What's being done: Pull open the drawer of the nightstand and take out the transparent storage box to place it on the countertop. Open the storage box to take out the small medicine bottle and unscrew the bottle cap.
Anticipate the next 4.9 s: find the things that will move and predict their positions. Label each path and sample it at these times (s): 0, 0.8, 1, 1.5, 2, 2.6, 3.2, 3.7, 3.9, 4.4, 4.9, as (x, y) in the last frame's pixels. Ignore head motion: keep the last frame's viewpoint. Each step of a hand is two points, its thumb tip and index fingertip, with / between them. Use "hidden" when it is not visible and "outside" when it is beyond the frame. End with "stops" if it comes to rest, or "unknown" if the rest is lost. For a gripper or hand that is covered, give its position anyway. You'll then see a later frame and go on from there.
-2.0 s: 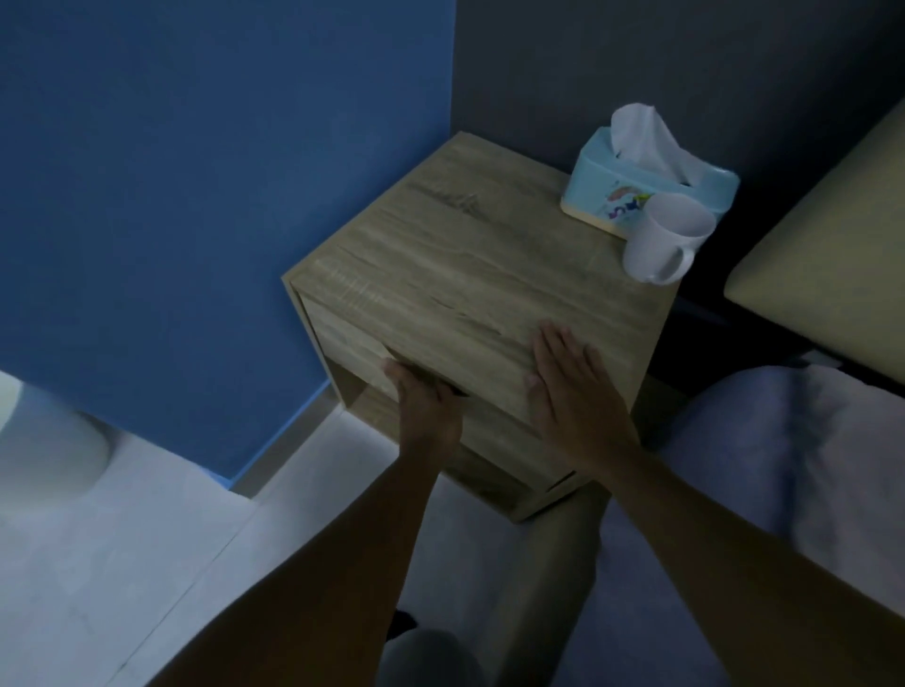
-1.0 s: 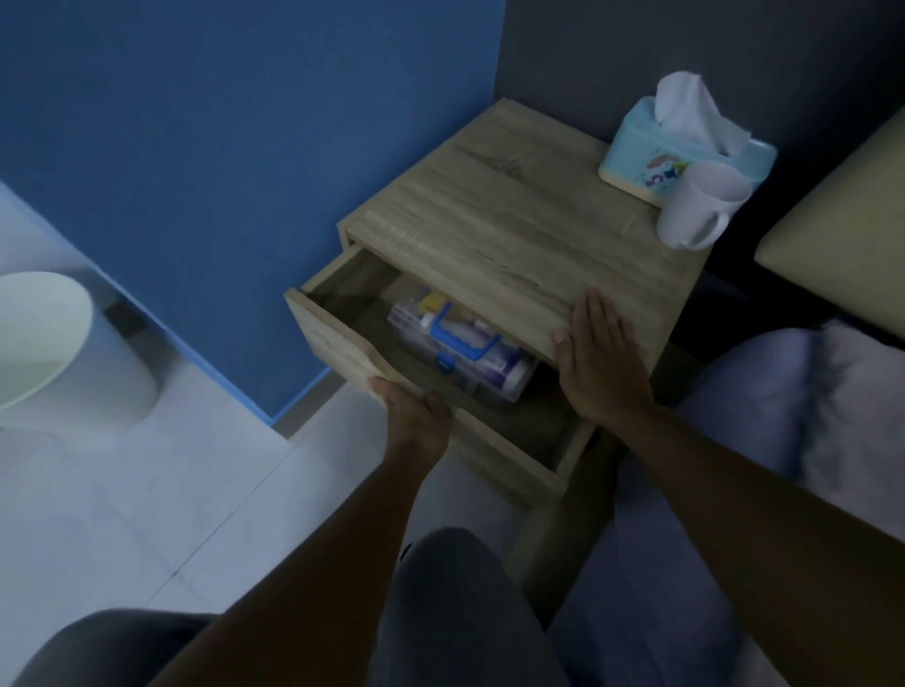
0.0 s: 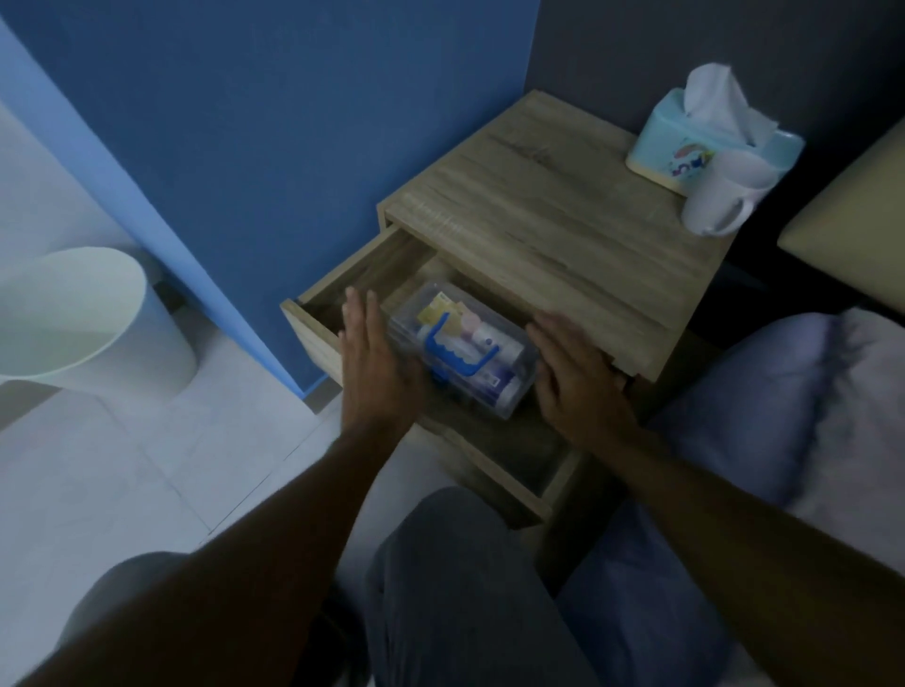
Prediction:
transparent storage box with blue handle: (461, 347) (475, 344) (468, 347) (461, 302) (486, 172) (482, 174) (471, 164) stops
left hand: (422, 351)/(372, 290) (439, 306)/(422, 290) (430, 310)/(416, 299) (414, 232)/(396, 227) (443, 97)/(425, 105) (432, 105)/(418, 114) (423, 160)/(397, 173) (450, 177)/(445, 198) (449, 178)/(445, 199) (436, 210)/(426, 210) (448, 223)/(423, 162)
right hand: (539, 367)/(532, 330) (503, 368)/(548, 342) (504, 374)/(533, 348) (510, 320)/(549, 292) (541, 193)/(581, 178) (531, 172)/(564, 163) (528, 166)/(564, 121) (531, 177)/(543, 144) (530, 175)/(543, 143) (506, 190)/(539, 143) (518, 172)/(542, 127)

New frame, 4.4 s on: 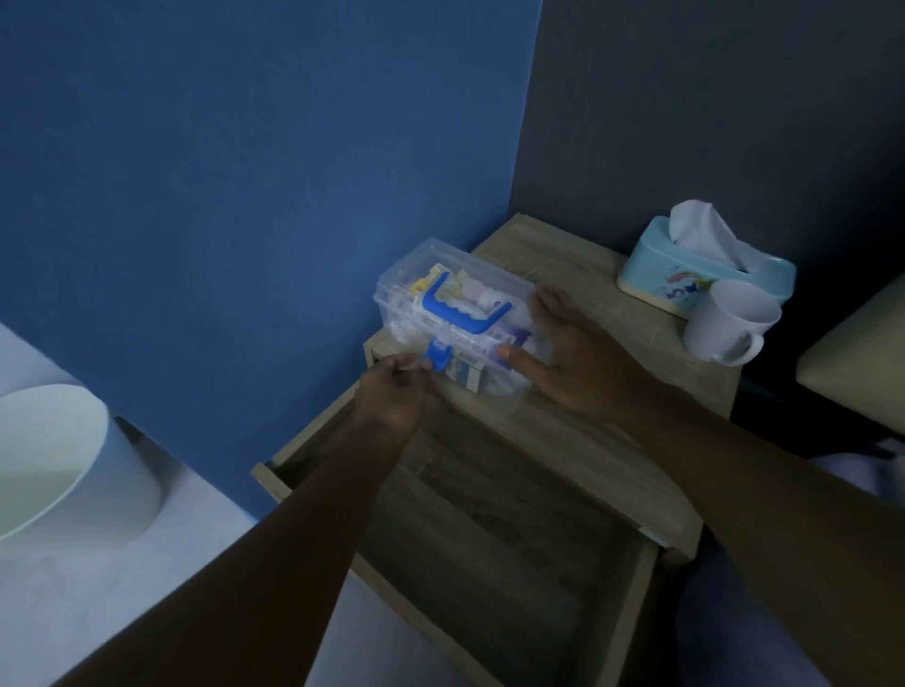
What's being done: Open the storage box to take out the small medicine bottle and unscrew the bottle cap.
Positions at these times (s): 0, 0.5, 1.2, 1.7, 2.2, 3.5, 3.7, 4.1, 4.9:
transparent storage box with blue handle: (460, 314) (462, 316) (482, 305) (481, 312) stops
small clear medicine bottle: hidden hidden hidden hidden hidden (491, 298) (511, 333) (543, 374) (571, 396)
pink bottle cap: hidden hidden (472, 285) (472, 285) (472, 285) (503, 296) (520, 330) (556, 374) (585, 391)
left hand: (427, 359)/(417, 354) (441, 375)/(412, 313) (447, 369)/(434, 308) (446, 368)/(435, 308) (431, 336)/(417, 281) (465, 301)/(470, 293) (501, 322)/(523, 339) (542, 359)/(563, 380) (562, 395)/(580, 393)
right hand: (503, 346)/(533, 289) (516, 332)/(535, 277) (620, 211)/(611, 216) (601, 250)/(601, 237) (524, 256)/(507, 241) (511, 306)/(505, 277) (531, 334)/(524, 302) (577, 387)/(564, 354) (569, 402)/(577, 384)

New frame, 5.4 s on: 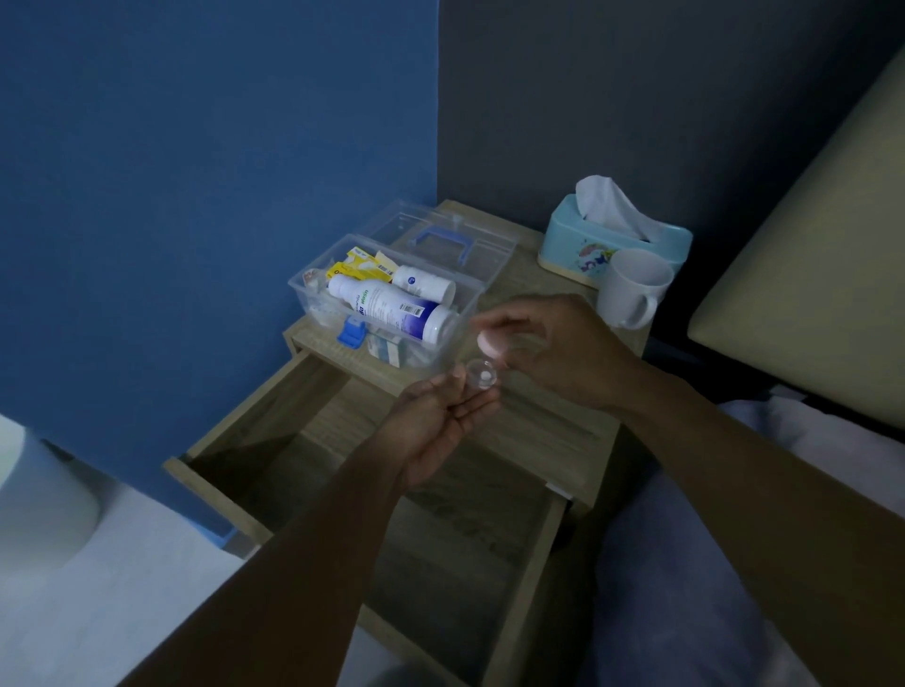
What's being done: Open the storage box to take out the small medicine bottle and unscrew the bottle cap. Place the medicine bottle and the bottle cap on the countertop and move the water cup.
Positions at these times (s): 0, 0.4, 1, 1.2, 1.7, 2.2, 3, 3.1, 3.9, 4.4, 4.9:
small clear medicine bottle: (481, 374) (496, 380) (515, 397) stops
pink bottle cap: (491, 341) (559, 376) (555, 412) (558, 414) (563, 421) stops
white mug: (633, 289) (633, 289) (633, 289) (633, 289) (633, 289) (633, 289) (633, 289) (633, 288) (566, 330) (570, 340) (575, 340)
left hand: (467, 370)/(493, 372) (491, 380)/(497, 362) (527, 404)/(519, 374) (526, 410)/(515, 379) (529, 429)/(513, 366) (486, 416)/(492, 359) (483, 423)/(492, 363) stops
right hand: (493, 353)/(472, 319) (548, 383)/(549, 365) (547, 424)/(558, 393) (551, 433)/(556, 400) (558, 442)/(563, 397) (581, 394)/(576, 382) (652, 300)/(651, 311) (654, 299)/(654, 311) (601, 349)/(595, 356) (605, 365)/(599, 360) (606, 373)/(608, 353)

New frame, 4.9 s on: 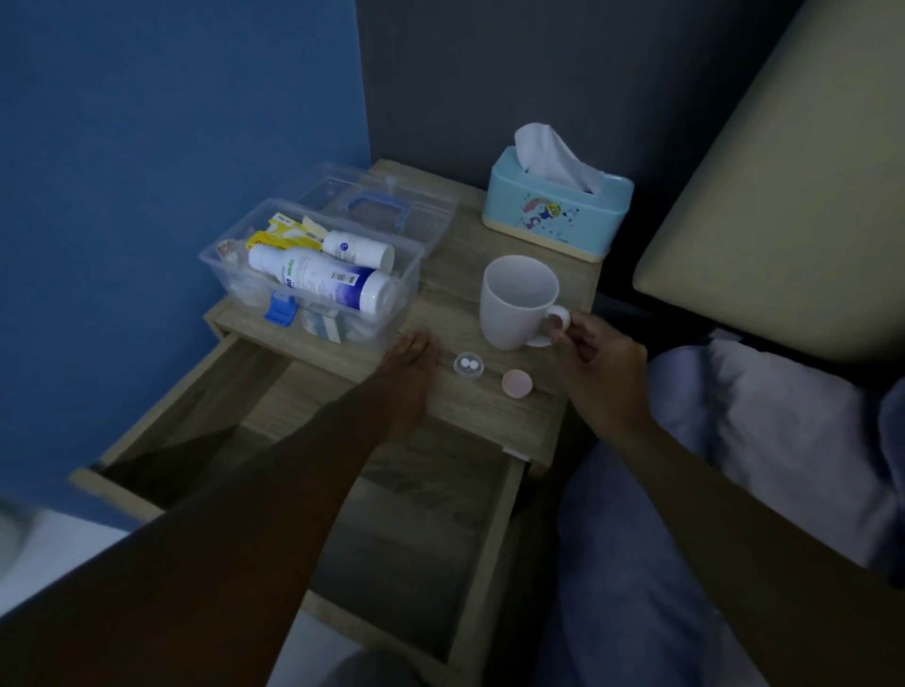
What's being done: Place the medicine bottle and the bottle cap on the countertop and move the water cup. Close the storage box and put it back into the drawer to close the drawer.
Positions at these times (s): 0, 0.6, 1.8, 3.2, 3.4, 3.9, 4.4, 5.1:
transparent storage box with blue handle: (321, 262) (321, 262) (303, 258) (300, 259) (300, 257) (301, 258) (303, 257) (308, 263)
left hand: (429, 391)/(438, 331) (284, 312)/(306, 270) (256, 337)/(224, 255) (274, 296)/(260, 282) (279, 284)/(264, 285) (281, 279)/(265, 285) (284, 292)/(277, 292) (221, 207)/(194, 211)
right hand: (556, 330)/(557, 310) (465, 274)/(443, 244) (393, 186)/(403, 167) (351, 283)/(364, 248) (349, 281)/(363, 246) (349, 283)/(364, 252) (353, 282)/(362, 249) (378, 259)/(395, 244)

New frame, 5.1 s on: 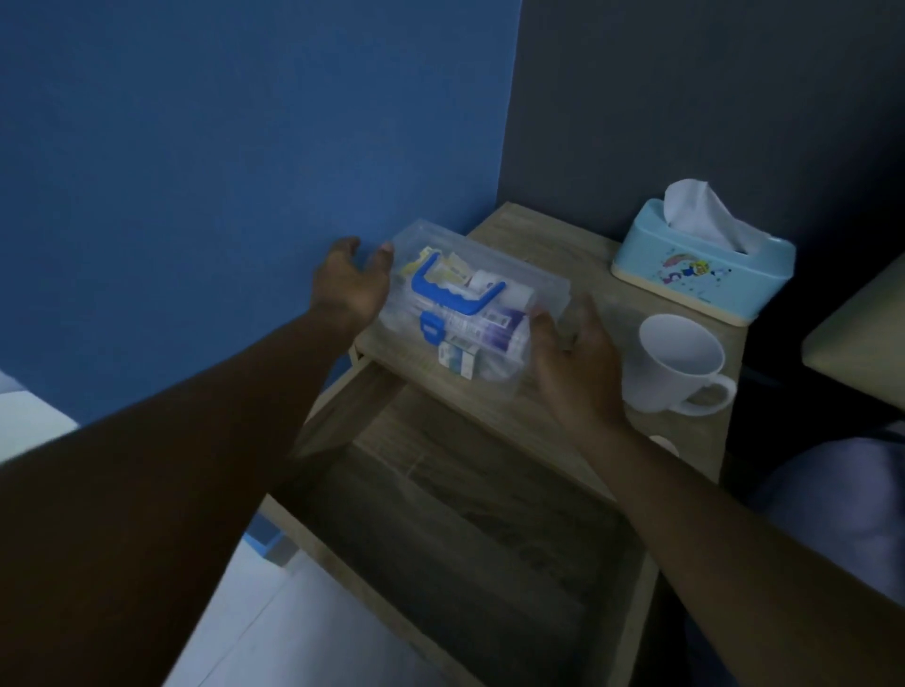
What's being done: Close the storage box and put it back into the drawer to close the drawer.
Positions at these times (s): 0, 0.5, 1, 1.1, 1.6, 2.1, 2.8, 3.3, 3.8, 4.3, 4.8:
wooden nightstand drawer: (455, 524) (455, 524) (455, 524) (455, 524) (455, 524) (455, 524) (455, 524) (455, 524) (455, 524) (446, 517) (462, 483)
transparent storage box with blue handle: (467, 303) (460, 314) (429, 454) (425, 491) (433, 543) (449, 532) (447, 542) (471, 627) stops
left hand: (389, 242)/(357, 243) (390, 267)/(388, 285) (327, 380)/(325, 382) (333, 405)/(327, 390) (394, 467)/(374, 457) (406, 479)/(389, 459) (413, 503)/(402, 444) (417, 563)/(416, 494) (392, 668)/(393, 584) (440, 608)/(428, 541) (484, 535)/(462, 473)
right hand: (541, 308)/(553, 292) (542, 324)/(527, 324) (532, 460)/(523, 435) (529, 501)/(523, 468) (500, 573)/(503, 547) (502, 559)/(504, 539) (485, 580)/(521, 496) (617, 557)/(611, 512) (643, 562)/(658, 501) (642, 567)/(658, 495) (642, 571)/(655, 502)

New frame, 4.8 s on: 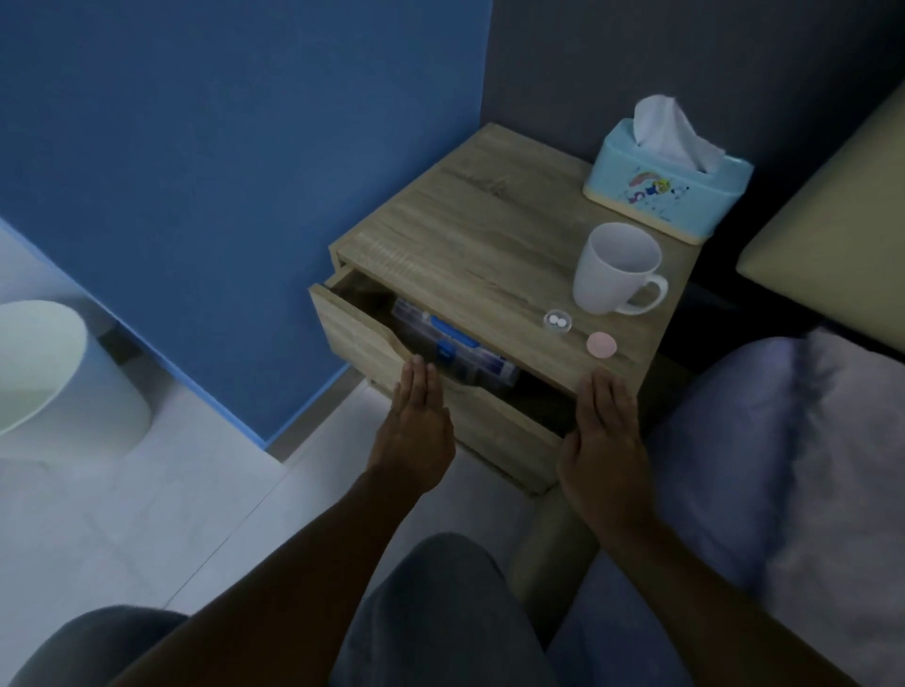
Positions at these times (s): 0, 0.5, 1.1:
wooden nightstand drawer: (436, 380) (445, 376) (463, 355)
left hand: (448, 410)/(431, 361) (465, 383)/(436, 353) (484, 351)/(445, 329)

